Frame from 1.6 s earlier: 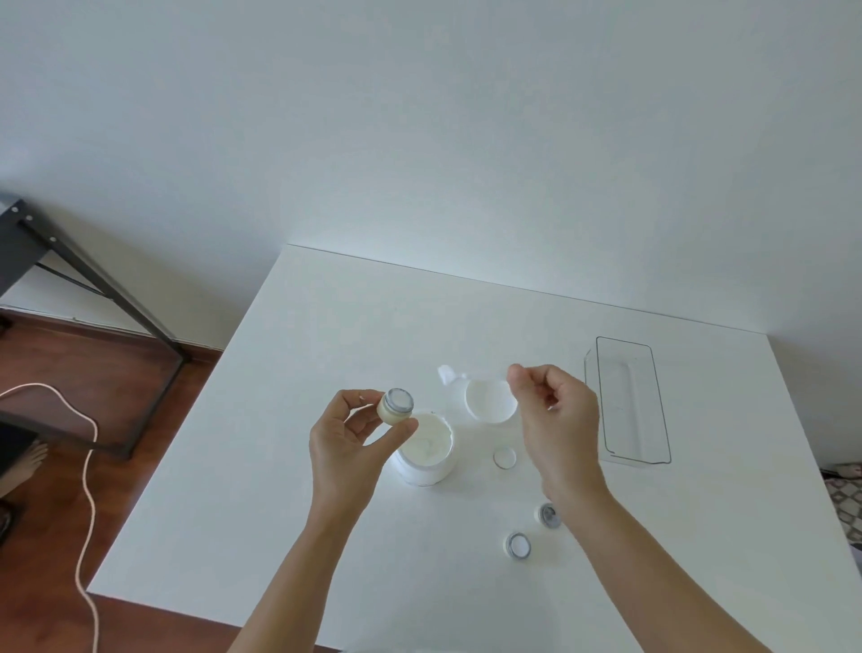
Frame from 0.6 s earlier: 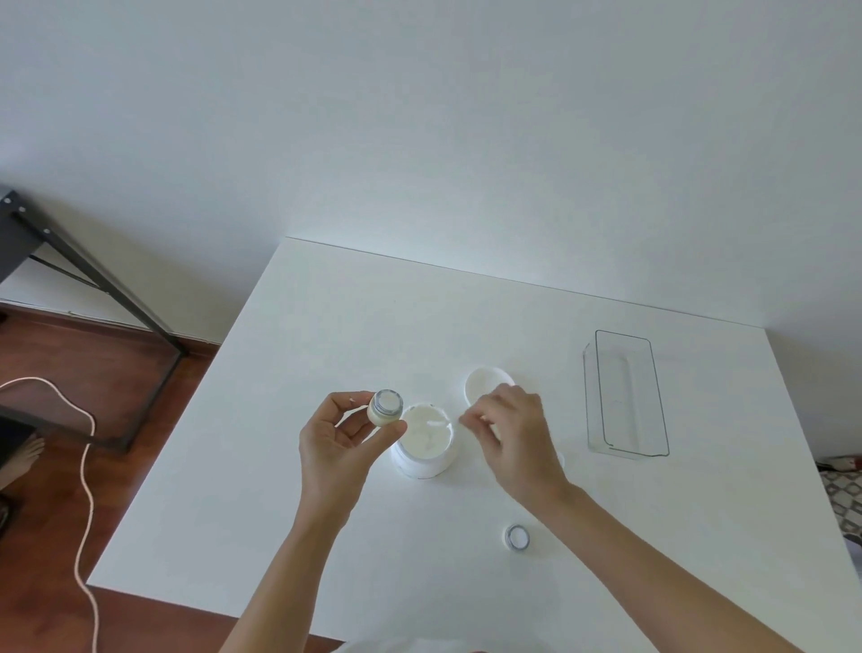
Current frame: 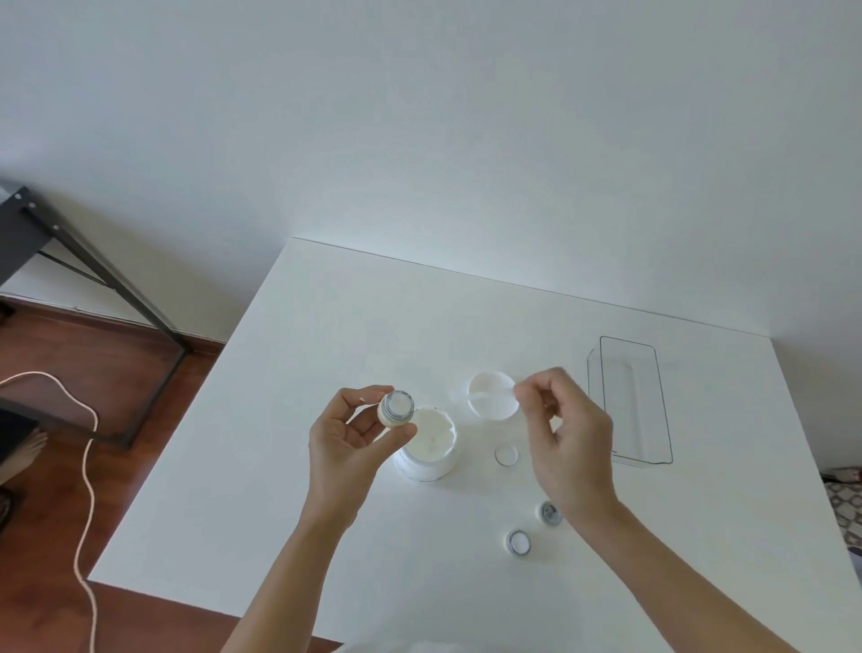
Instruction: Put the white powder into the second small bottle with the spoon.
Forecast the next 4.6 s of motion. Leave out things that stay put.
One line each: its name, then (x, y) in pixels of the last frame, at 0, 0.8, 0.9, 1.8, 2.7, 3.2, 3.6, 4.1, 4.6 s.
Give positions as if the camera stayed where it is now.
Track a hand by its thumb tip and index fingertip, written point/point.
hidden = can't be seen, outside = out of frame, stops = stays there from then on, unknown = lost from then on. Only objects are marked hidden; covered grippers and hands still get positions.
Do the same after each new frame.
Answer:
small cream bottle with silver neck: (396, 408) (420, 412) (419, 412) (408, 415) (416, 400) (397, 406) (396, 405) (425, 423) (394, 401)
small translucent plastic spoon: (492, 394) (456, 391) (456, 390) (462, 394) (460, 393) (454, 437) (465, 451) (469, 383) (472, 423)
left hand: (411, 429)/(384, 402) (429, 436)/(414, 402) (424, 438)/(414, 402) (400, 424)/(421, 400) (428, 426)/(414, 390) (413, 429)/(390, 401) (408, 430)/(387, 401) (425, 448)/(422, 403) (391, 418)/(400, 382)
right hand: (526, 382)/(522, 404) (494, 365)/(498, 395) (494, 363)/(497, 394) (499, 364)/(502, 390) (493, 368)/(498, 396) (476, 436)/(477, 445) (510, 448)/(495, 455) (512, 361)/(501, 375) (510, 403)/(498, 416)

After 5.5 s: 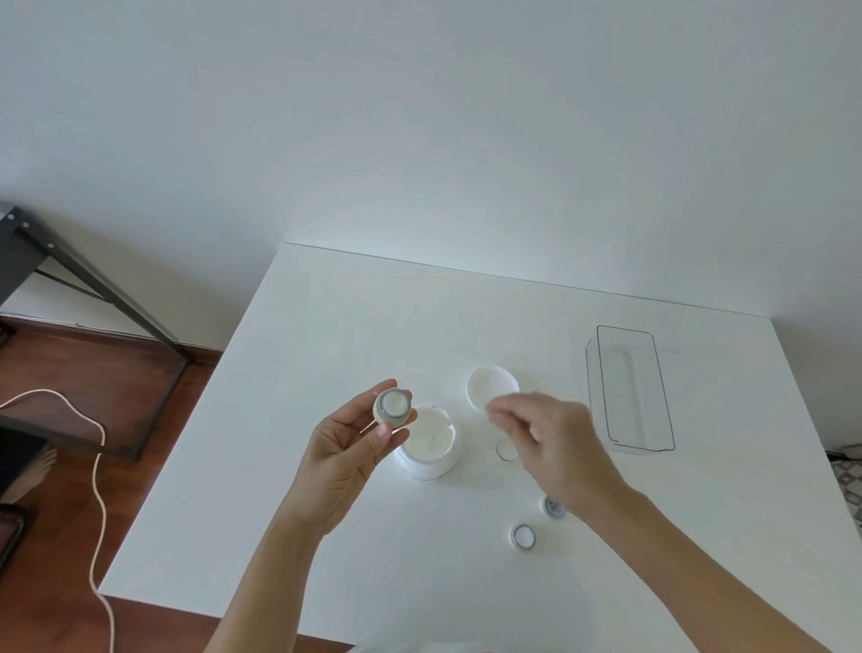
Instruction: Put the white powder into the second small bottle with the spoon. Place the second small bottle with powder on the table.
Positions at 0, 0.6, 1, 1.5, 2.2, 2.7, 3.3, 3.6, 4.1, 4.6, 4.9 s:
small cream bottle with silver neck: (392, 407) (412, 414) (417, 421) (395, 412) (398, 412) (413, 421) (413, 413) (415, 419) (415, 424) (456, 436) (529, 483)
small translucent plastic spoon: (465, 420) (460, 397) (459, 404) (483, 395) (480, 391) (451, 395) (451, 386) (450, 391) (446, 408) (572, 395) (652, 435)
left hand: (388, 424)/(397, 383) (408, 438)/(415, 383) (413, 443)/(423, 391) (392, 432)/(399, 384) (389, 429)/(407, 389) (398, 433)/(428, 401) (402, 428)/(418, 392) (403, 430)/(418, 395) (398, 423)/(429, 406) (456, 460)/(454, 431) (537, 508)/(533, 473)
right hand: (503, 411)/(493, 416) (506, 385)/(492, 390) (501, 389)/(486, 397) (515, 394)/(505, 394) (517, 387)/(506, 388) (489, 387)/(477, 385) (496, 383)/(484, 382) (487, 376)/(475, 382) (471, 381)/(460, 391) (601, 399)/(591, 397) (678, 449)/(671, 442)

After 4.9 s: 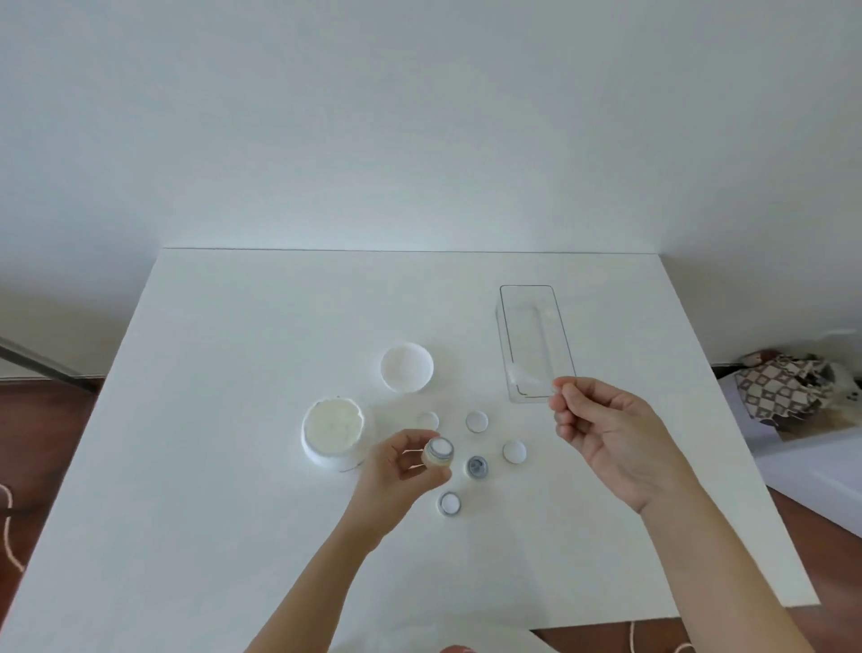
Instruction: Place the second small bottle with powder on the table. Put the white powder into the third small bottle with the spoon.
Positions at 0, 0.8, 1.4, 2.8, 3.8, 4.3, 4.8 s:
small cream bottle with silver neck: (477, 467) (477, 467) (474, 460) (246, 440) (294, 418) (289, 411) (283, 410)
small translucent plastic spoon: (535, 384) (585, 397) (587, 394) hidden (327, 394) (287, 413) (289, 412)
left hand: (448, 474)/(441, 442) (459, 476)/(433, 427) (482, 468)/(475, 444) (263, 462)/(250, 423) (310, 441)/(290, 419) (305, 429)/(286, 410) (300, 427)/(278, 407)
right hand: (559, 392)/(550, 388) (614, 407)/(605, 404) (619, 398)/(607, 396) (335, 406)/(352, 421) (357, 362)/(375, 391) (302, 403)/(319, 413) (313, 401)/(330, 416)

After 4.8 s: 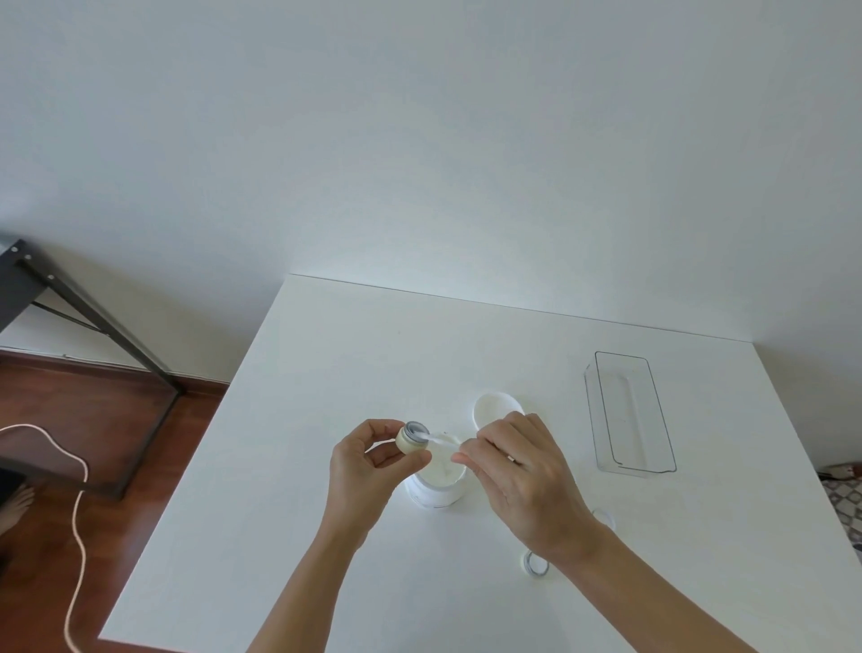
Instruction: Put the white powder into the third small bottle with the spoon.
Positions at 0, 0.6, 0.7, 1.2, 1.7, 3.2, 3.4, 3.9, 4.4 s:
small cream bottle with silver neck: (412, 438) (384, 444) (381, 445) (384, 438) (403, 446) (398, 443) (391, 443) (391, 438) (412, 440)
small translucent plastic spoon: (440, 440) (451, 450) (453, 451) (459, 457) (470, 421) (456, 443) (457, 448) (458, 460) (483, 414)
left hand: (426, 456)/(408, 434) (395, 463)/(389, 439) (396, 468)/(381, 439) (381, 453)/(374, 435) (421, 464)/(408, 437) (415, 463)/(391, 435) (404, 462)/(381, 441) (393, 453)/(380, 438) (426, 462)/(409, 436)
right hand: (467, 435)/(474, 451) (444, 430)/(450, 438) (442, 432)/(447, 442) (486, 437)/(497, 461) (502, 404)/(506, 430) (470, 430)/(479, 442) (452, 433)/(459, 445) (484, 436)/(498, 456) (516, 398)/(516, 424)

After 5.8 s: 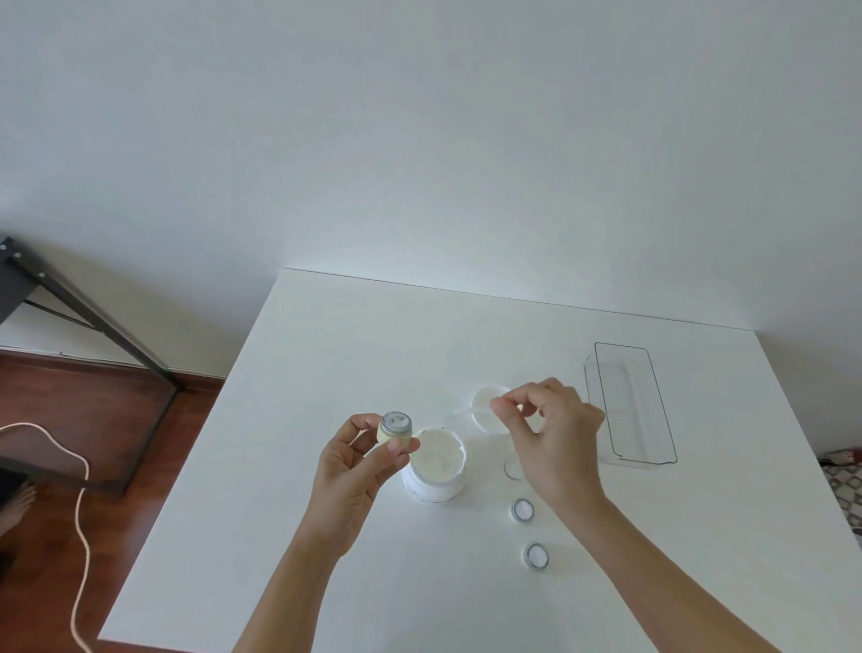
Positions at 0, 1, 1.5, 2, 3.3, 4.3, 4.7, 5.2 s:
small cream bottle with silver neck: (395, 429) (390, 430) (412, 437) (420, 433) (392, 429) (409, 433) (419, 432) (413, 426)
small translucent plastic spoon: (473, 409) (452, 451) (473, 405) (446, 414) hidden (473, 414) (450, 408) (445, 426)
left hand: (398, 443)/(386, 427) (395, 454)/(391, 428) (423, 459)/(412, 437) (428, 449)/(422, 429) (384, 441)/(386, 422) (417, 454)/(416, 427) (424, 447)/(430, 423) (409, 433)/(423, 423)
right hand: (493, 400)/(500, 414) (480, 426)/(496, 447) (504, 386)/(506, 410) (476, 395)/(481, 408) (446, 440)/(456, 451) (507, 401)/(507, 427) (488, 396)/(489, 411) (478, 420)/(484, 427)

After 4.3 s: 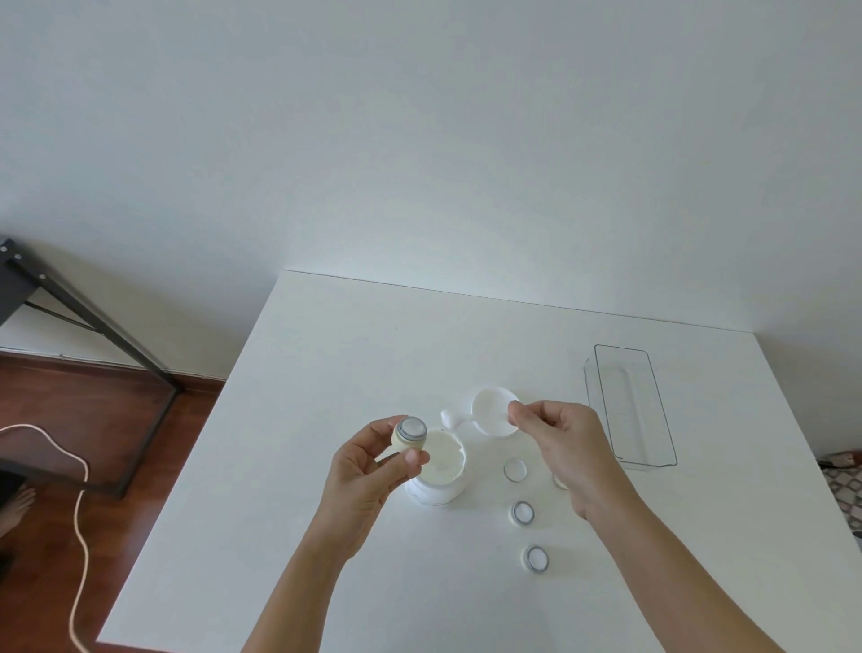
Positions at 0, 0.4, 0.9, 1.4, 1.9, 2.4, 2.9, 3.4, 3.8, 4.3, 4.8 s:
small cream bottle with silver neck: (409, 435) (420, 434) (413, 428) (417, 431) (419, 440) (418, 438) (417, 427) (390, 418) (384, 428) (385, 427) (392, 427)
small translucent plastic spoon: (473, 416) (451, 410) (445, 428) (462, 408) (454, 414) (465, 413) (461, 418) (478, 407) (460, 461) (478, 464) (487, 452)
left hand: (417, 456)/(416, 428) (424, 449)/(430, 425) (409, 435)/(424, 425) (422, 454)/(422, 409) (416, 453)/(428, 414) (411, 454)/(424, 419) (427, 452)/(419, 404) (409, 442)/(387, 397) (398, 454)/(384, 411) (395, 453)/(385, 410) (414, 457)/(392, 407)
right hand: (508, 403)/(507, 429) (488, 398)/(490, 413) (478, 422)/(484, 429) (500, 391)/(509, 415) (491, 389)/(501, 416) (503, 385)/(514, 407) (498, 391)/(510, 418) (509, 398)/(506, 421) (476, 464)/(470, 464) (531, 456)/(511, 470) (520, 438)/(518, 458)

